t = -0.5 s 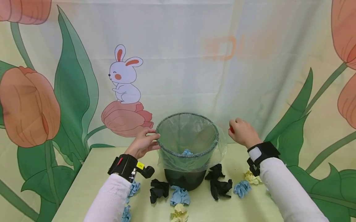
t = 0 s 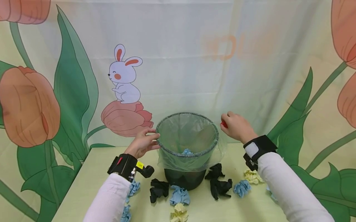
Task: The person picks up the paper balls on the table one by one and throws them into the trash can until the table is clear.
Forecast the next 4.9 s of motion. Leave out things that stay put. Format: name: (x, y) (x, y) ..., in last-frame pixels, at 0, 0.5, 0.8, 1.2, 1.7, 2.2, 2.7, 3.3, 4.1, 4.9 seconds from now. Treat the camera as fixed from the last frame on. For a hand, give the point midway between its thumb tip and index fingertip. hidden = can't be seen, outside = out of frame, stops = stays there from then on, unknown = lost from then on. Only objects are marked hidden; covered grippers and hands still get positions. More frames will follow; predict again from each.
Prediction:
red paper ball: (225, 124) (214, 122) (209, 124) (205, 125) (197, 128) (197, 131) hidden hidden hidden hidden
right hand: (214, 123) (204, 121) (199, 123) (195, 125) (188, 128) (187, 129) (187, 128) (197, 124) (215, 127) (220, 147)

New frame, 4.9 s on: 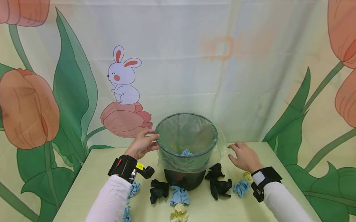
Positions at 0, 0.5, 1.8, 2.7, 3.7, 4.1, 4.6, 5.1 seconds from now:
blue paper ball: (241, 188) (241, 188) (238, 191) (238, 192) (237, 167) (237, 157) (235, 148) (234, 137)
right hand: (219, 147) (221, 160) (224, 183) (225, 183) (226, 161) (225, 151) (223, 144) (222, 134)

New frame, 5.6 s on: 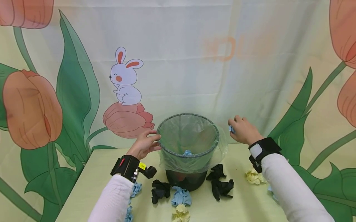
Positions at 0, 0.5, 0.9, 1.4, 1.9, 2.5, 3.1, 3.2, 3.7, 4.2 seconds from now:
blue paper ball: (231, 129) (225, 124) (219, 122) (208, 124) (198, 130) (199, 142) hidden hidden hidden hidden
right hand: (220, 127) (214, 122) (207, 120) (197, 123) (188, 128) (187, 129) (195, 127) (197, 126) (209, 129) (214, 140)

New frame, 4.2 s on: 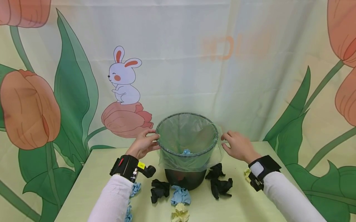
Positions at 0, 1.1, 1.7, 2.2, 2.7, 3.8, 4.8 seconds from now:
black paper ball: (221, 187) (221, 187) (216, 191) (216, 193) (219, 192) (228, 167) (231, 146)
right hand: (213, 139) (206, 169) (204, 181) (206, 183) (208, 181) (217, 160) (219, 142)

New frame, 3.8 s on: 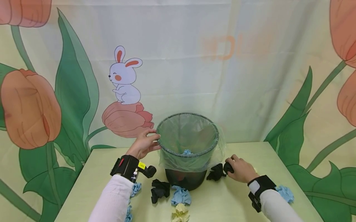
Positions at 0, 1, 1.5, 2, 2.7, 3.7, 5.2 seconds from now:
black paper ball: (229, 168) (232, 146) (233, 137) (230, 126) (220, 121) (200, 125) hidden
right hand: (217, 160) (220, 142) (221, 133) (218, 124) (209, 119) (190, 122) (192, 121)

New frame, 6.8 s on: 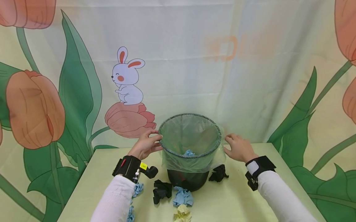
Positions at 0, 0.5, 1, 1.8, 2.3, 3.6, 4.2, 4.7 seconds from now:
black paper ball: (219, 174) (219, 174) (217, 174) (216, 181) (217, 184) (226, 167) (231, 157) (234, 146)
right hand: (215, 140) (212, 152) (209, 163) (205, 174) (205, 177) (215, 162) (219, 152) (222, 141)

